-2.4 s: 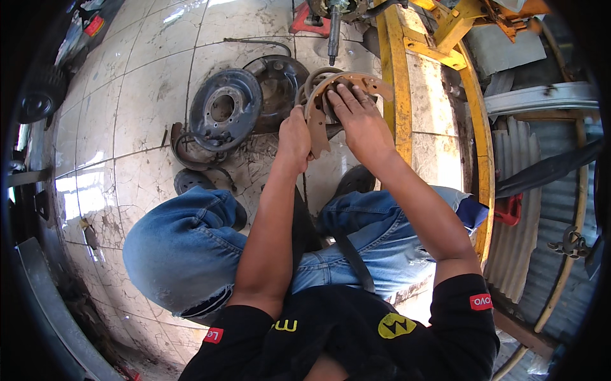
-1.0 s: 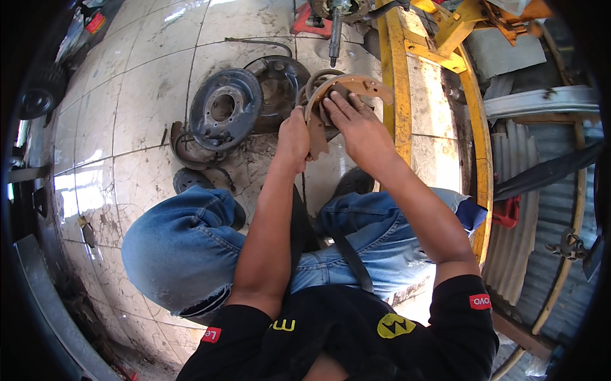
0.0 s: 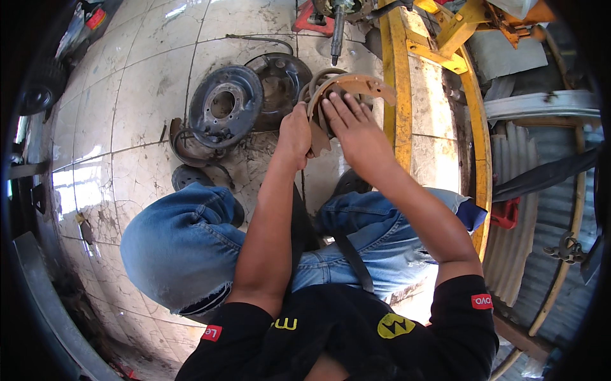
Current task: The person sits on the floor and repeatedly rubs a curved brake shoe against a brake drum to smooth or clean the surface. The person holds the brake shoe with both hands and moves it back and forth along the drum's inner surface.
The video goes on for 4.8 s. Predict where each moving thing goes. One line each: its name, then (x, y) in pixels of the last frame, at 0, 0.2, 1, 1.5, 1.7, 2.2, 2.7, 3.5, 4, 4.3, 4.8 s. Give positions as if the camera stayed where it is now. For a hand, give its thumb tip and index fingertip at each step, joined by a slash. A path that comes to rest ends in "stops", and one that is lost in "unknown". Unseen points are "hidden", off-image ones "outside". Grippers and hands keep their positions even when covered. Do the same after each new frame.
dark piece of sandpaper: (329, 107) (327, 121) (334, 111) (328, 117) (327, 115) (327, 110) (324, 136) (327, 120) (326, 141) (325, 136) (329, 117)
left hand: (305, 103)/(322, 110) (305, 102)/(324, 109) (313, 102)/(333, 111) (307, 98)/(326, 102) (308, 99)/(324, 102) (310, 100)/(325, 101) stops
right hand: (342, 136)/(326, 108) (338, 151)/(324, 120) (348, 143)/(333, 110) (343, 145)/(326, 114) (341, 143)/(326, 113) (342, 142)/(325, 112) (336, 154)/(322, 125) (338, 152)/(326, 122) (339, 161)/(324, 132) (341, 155)/(326, 126) (345, 143)/(330, 115)

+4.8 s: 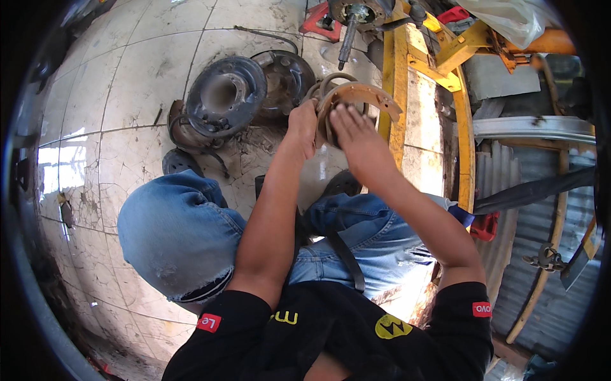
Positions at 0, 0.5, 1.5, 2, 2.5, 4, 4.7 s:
dark piece of sandpaper: (334, 118) (336, 110) (320, 128) (322, 124) (324, 123) (328, 108) (329, 112)
right hand: (346, 144)/(335, 116) (347, 140)/(332, 113) (335, 147)/(318, 120) (335, 147)/(323, 119) (333, 145)/(326, 116) (337, 131)/(333, 103) (344, 133)/(337, 103)

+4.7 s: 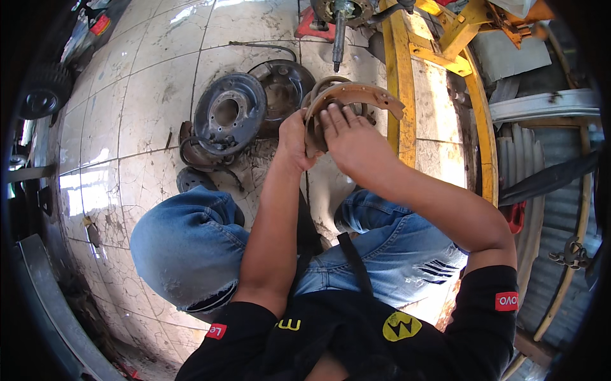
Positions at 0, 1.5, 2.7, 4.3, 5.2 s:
right hand: (342, 138)/(331, 108) (335, 147)/(322, 118) (352, 134)/(337, 108) (347, 127)/(331, 105) (344, 128)/(325, 108)

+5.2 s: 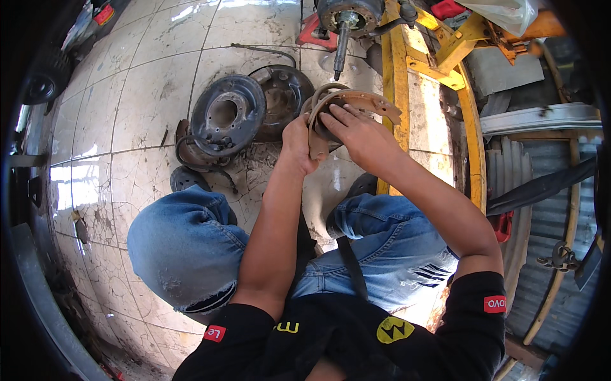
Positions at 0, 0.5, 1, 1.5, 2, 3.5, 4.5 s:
dark piece of sandpaper: (327, 121) (326, 121) (334, 116) (325, 121) (342, 110) (327, 119) (333, 117)
right hand: (343, 135)/(326, 115) (343, 136)/(327, 115) (351, 131)/(334, 110) (345, 137)/(328, 115) (359, 126)/(344, 103) (345, 134)/(329, 112) (346, 136)/(330, 113)

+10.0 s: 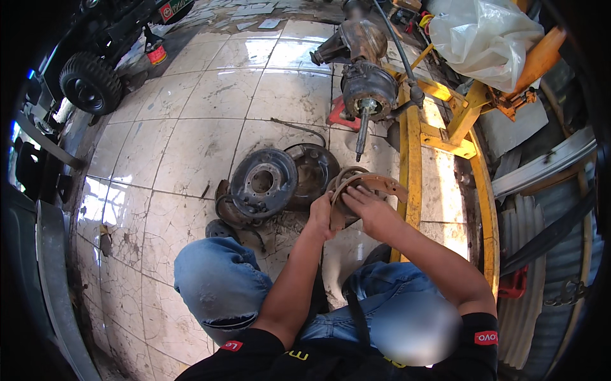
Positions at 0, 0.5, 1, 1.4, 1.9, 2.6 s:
dark piece of sandpaper: (347, 196) (351, 195) (354, 191) (354, 190) (358, 188) (348, 194)

